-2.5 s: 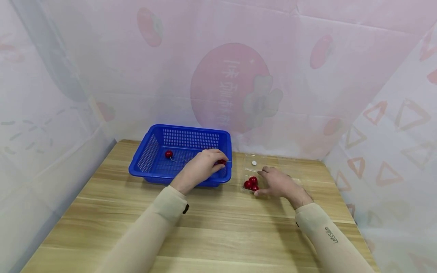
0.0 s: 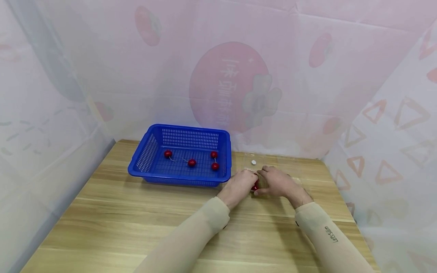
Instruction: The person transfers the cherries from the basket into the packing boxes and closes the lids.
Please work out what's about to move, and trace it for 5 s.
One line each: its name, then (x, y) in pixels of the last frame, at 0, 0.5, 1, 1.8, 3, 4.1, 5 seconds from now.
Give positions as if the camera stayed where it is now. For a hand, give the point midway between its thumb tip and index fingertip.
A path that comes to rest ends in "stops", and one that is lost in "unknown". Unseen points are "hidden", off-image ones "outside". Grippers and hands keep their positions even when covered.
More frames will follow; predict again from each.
left hand: (248, 184) (241, 188) (239, 198) stops
right hand: (250, 182) (250, 183) (250, 184) (256, 160) (254, 153) (258, 155) (248, 173)

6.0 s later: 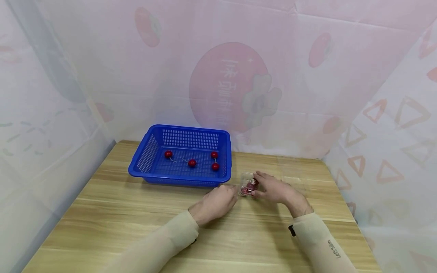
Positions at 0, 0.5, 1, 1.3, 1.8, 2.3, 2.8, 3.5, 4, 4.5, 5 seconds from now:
left hand: (232, 193) (236, 185) (235, 184) (235, 183) (234, 183) (234, 183) (235, 183) (236, 182) (240, 184) stops
right hand: (247, 183) (247, 184) (247, 184) (248, 184) (254, 182) (257, 184) (257, 183) (258, 181) (249, 184) (249, 186) (250, 187)

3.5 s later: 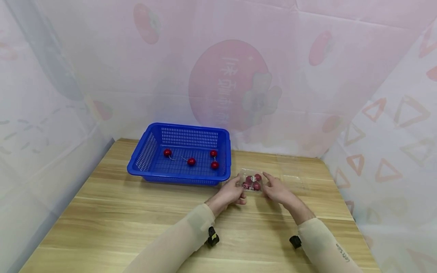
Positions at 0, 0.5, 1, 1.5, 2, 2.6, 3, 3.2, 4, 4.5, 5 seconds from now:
clear plastic box with white sticker: (251, 181) (251, 182) (253, 183) (253, 183) (253, 183) (253, 182) (254, 180) (254, 180) (257, 170) (262, 163) (265, 158)
left hand: (235, 181) (240, 182) (239, 182) (240, 181) (239, 182) (240, 185) (233, 184) (222, 178) (203, 177) stops
right hand: (257, 179) (248, 182) (248, 184) (249, 186) (249, 186) (248, 184) (247, 183) (245, 182) (250, 171) (256, 165) (259, 161)

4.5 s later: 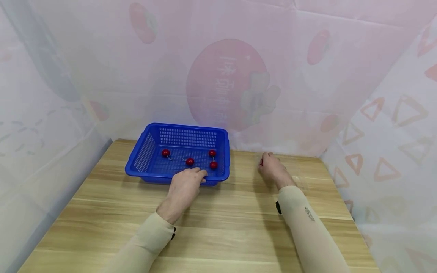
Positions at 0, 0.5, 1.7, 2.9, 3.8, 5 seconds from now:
clear plastic box with white sticker: (261, 162) (264, 157) (269, 158) stops
clear plastic clamshell box: (292, 172) (292, 172) (292, 172) (291, 172) (280, 168) (247, 175)
right hand: (255, 165) (257, 160) (277, 167) (285, 172) (275, 166) (243, 178)

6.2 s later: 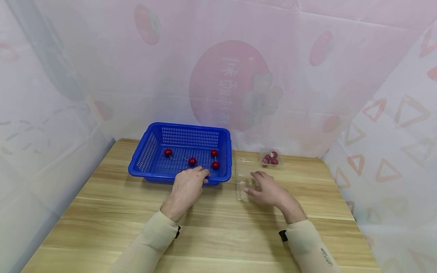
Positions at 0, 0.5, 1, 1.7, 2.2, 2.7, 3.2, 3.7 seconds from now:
red cherry: (168, 152) (168, 152) (168, 152) hidden hidden (171, 157) (175, 156) (185, 156)
left hand: (202, 178) (203, 178) (197, 170) (176, 155) (171, 155) (166, 158) (171, 159) (181, 160)
right hand: (242, 181) (248, 187) stops

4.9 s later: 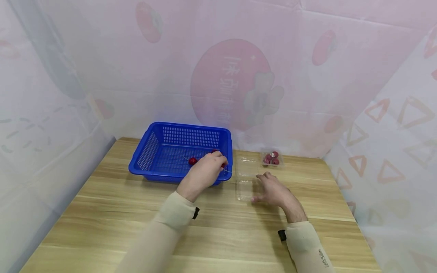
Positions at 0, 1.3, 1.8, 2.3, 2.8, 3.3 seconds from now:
clear plastic clamshell box: (247, 180) (250, 180) (250, 180) (254, 181) (259, 180) (258, 180)
red cherry: (223, 165) hidden hidden (250, 188) (258, 187) (258, 187)
left hand: (219, 167) (241, 183) (241, 185) (242, 186) (245, 182) (237, 168)
right hand: (247, 188) (247, 188) (247, 188) (252, 188) (258, 189) (258, 189)

